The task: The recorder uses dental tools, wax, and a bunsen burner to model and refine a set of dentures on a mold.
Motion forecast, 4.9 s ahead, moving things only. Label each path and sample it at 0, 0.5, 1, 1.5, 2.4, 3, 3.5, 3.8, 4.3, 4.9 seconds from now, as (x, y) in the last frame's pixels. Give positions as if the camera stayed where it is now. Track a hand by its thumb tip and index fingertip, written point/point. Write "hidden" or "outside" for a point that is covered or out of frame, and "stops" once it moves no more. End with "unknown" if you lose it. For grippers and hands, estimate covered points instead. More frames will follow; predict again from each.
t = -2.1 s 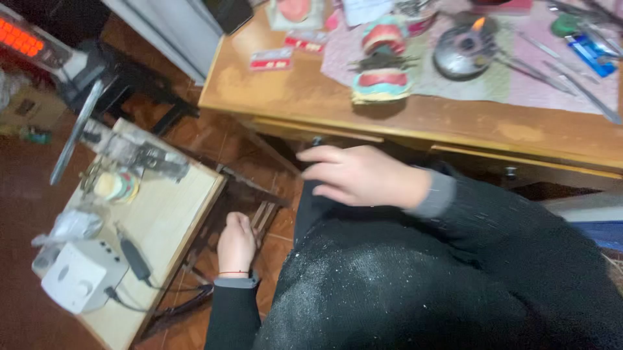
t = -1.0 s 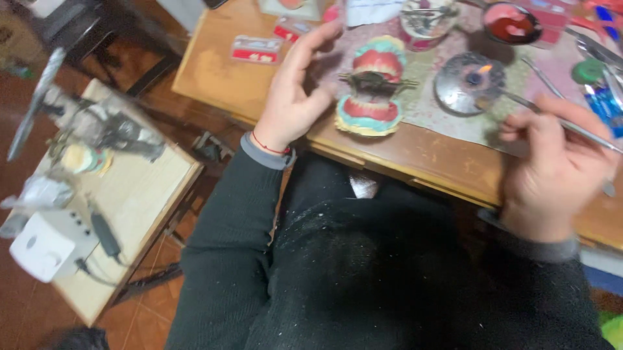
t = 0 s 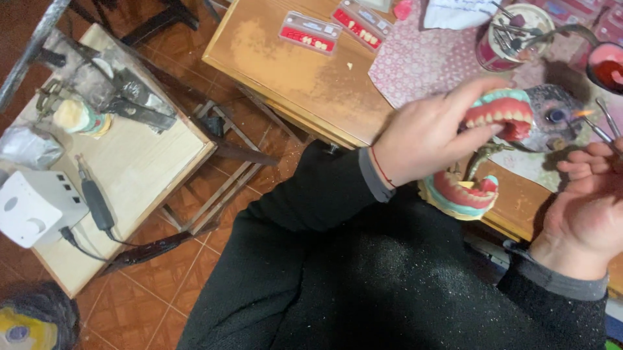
denture molds on a metal articulator: (479, 154) (475, 150) (443, 157) (433, 155) (429, 155) stops
metal wax carving tool: (608, 139) outside outside outside outside outside outside outside (573, 190) (584, 191)
left hand: (497, 129)/(499, 80) (519, 104)/(507, 78) (514, 133)/(514, 134) (500, 137)/(501, 140) (496, 138)/(497, 143) stops
right hand: outside/(601, 166) outside outside outside outside outside/(622, 155) outside outside/(597, 173) (558, 205)/(543, 181) (562, 202)/(545, 179)

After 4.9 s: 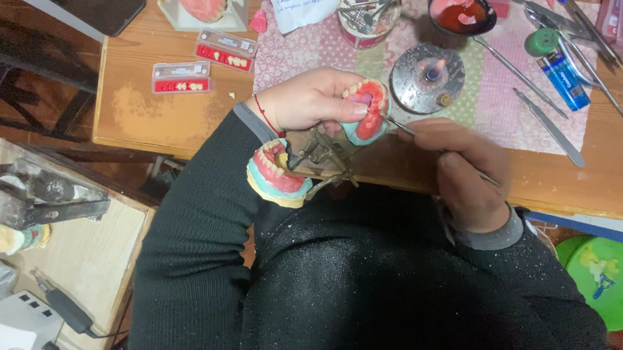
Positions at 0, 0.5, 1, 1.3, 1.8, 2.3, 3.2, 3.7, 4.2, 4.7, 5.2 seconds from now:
metal wax carving tool: (441, 149) (438, 144) (438, 141) (440, 140) (439, 157) (440, 157) (448, 150) (515, 102) (436, 154) (425, 158) (530, 81)
right hand: (440, 158)/(417, 141) (442, 152)/(420, 139) (444, 146)/(423, 139) (447, 145)/(426, 138) (448, 160)/(424, 142) (438, 159)/(417, 143) (471, 157)/(429, 142) (511, 114)/(511, 109) (429, 148)/(425, 136) (416, 150)/(409, 139) (518, 75)/(507, 61)

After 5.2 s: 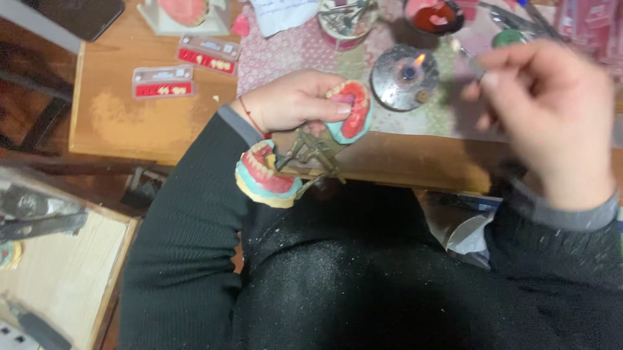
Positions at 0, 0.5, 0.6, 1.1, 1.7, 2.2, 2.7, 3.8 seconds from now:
denture molds on a metal articulator: (306, 146) (301, 149) (301, 149) (300, 147) (183, 123) (117, 137) (178, 120) (320, 109)
metal wax carving tool: (496, 84) (506, 57) (510, 59) (504, 97) (478, 107) stops
small artificial tooth: (216, 98) (216, 98) (216, 98) (216, 98) (217, 100) (218, 102) (259, 78) (319, 123)
left hand: (348, 110)/(360, 111) (343, 112)/(355, 113) (342, 112)/(355, 113) (340, 110)/(351, 111) (142, 82)/(130, 58) (62, 108)/(37, 87) (138, 97)/(112, 67) (326, 116)/(296, 68)
right hand: (486, 77)/(476, 66) (497, 55)/(496, 39) (502, 50)/(500, 35) (486, 96)/(486, 82) (345, 152)/(347, 144) (222, 109)/(225, 98) (261, 80)/(264, 72) (325, 126)/(329, 113)

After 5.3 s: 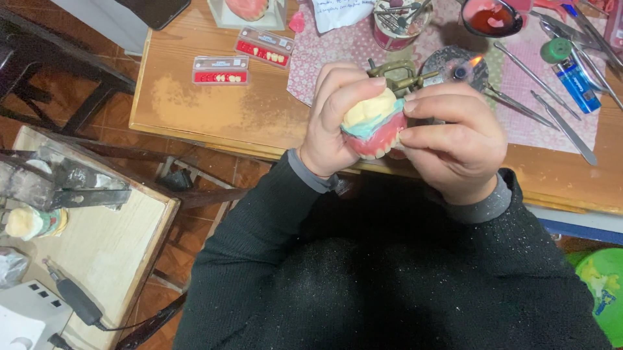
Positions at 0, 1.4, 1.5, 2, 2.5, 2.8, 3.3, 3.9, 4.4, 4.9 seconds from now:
denture molds on a metal articulator: (380, 113) (375, 104) stops
small artificial tooth: (398, 136) (399, 123) (399, 123) (400, 123) (400, 122) (399, 118) stops
left hand: (398, 129)/(380, 82) (395, 123)/(372, 71) (395, 121)/(372, 71) (393, 118)/(372, 70) (396, 119)/(374, 69) (393, 113)/(374, 67) stops
right hand: (393, 132)/(406, 131) (394, 114)/(410, 118) (393, 113)/(410, 119) (394, 110)/(410, 118) (395, 110)/(411, 116) (395, 112)/(410, 114) (397, 111)/(407, 111) (399, 107)/(413, 97) (398, 110)/(403, 104) (401, 110)/(411, 112)

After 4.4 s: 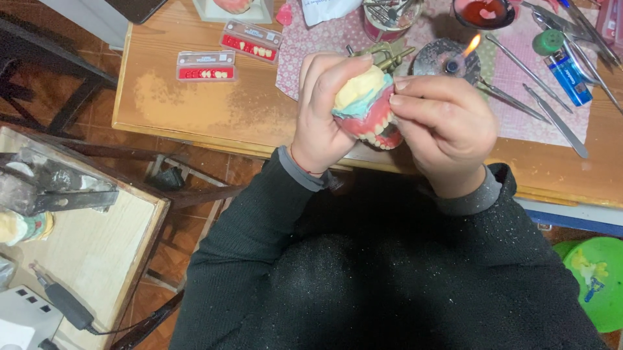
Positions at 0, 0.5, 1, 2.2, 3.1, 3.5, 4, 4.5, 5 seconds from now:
denture molds on a metal articulator: (370, 98) (371, 99) (371, 100) (369, 102) (371, 97) (368, 96) (366, 97) (364, 97) (395, 122)
left hand: (386, 107)/(365, 60) (389, 111)/(367, 61) (387, 112)/(368, 64) (386, 110)/(364, 62) (366, 95)/(352, 47) (370, 95)/(350, 50) (370, 94)/(353, 46) (359, 81)/(345, 29) (394, 123)/(405, 76)
right hand: (393, 107)/(398, 102) (396, 108)/(406, 110) (394, 106)/(408, 113) (390, 109)/(399, 103) outside outside (536, 8)/outside (378, 174)/(412, 97) (387, 173)/(430, 75)

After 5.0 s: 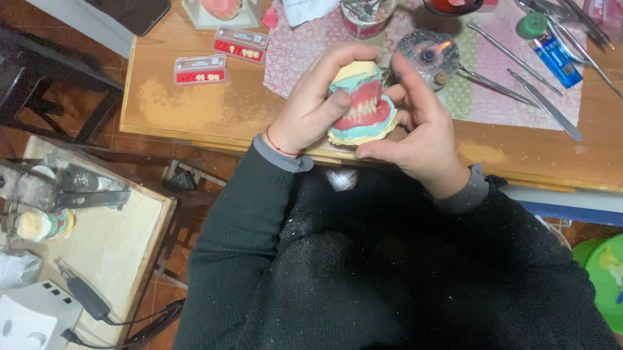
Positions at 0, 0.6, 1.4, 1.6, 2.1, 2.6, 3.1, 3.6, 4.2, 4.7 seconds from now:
denture molds on a metal articulator: (361, 103) (367, 100) (364, 94) (365, 94) (364, 94) (368, 99) (371, 100) (374, 101) (352, 69) (353, 63)
left hand: (349, 101)/(366, 58) (380, 136)/(369, 57) (378, 139)/(361, 50) (379, 140)/(362, 50) (374, 142)/(358, 52) (378, 147)/(354, 56) (378, 146)/(356, 59) (362, 167)/(365, 52) (346, 35)/(357, 13) outside/(350, 14)
right hand: (361, 153)/(397, 56) (369, 159)/(394, 62) (366, 145)/(401, 86) (366, 143)/(402, 87) (366, 144)/(406, 94) (360, 155)/(415, 111) (351, 154)/(415, 113) (354, 157)/(418, 115) (345, 127)/(383, 91) (349, 126)/(382, 89)

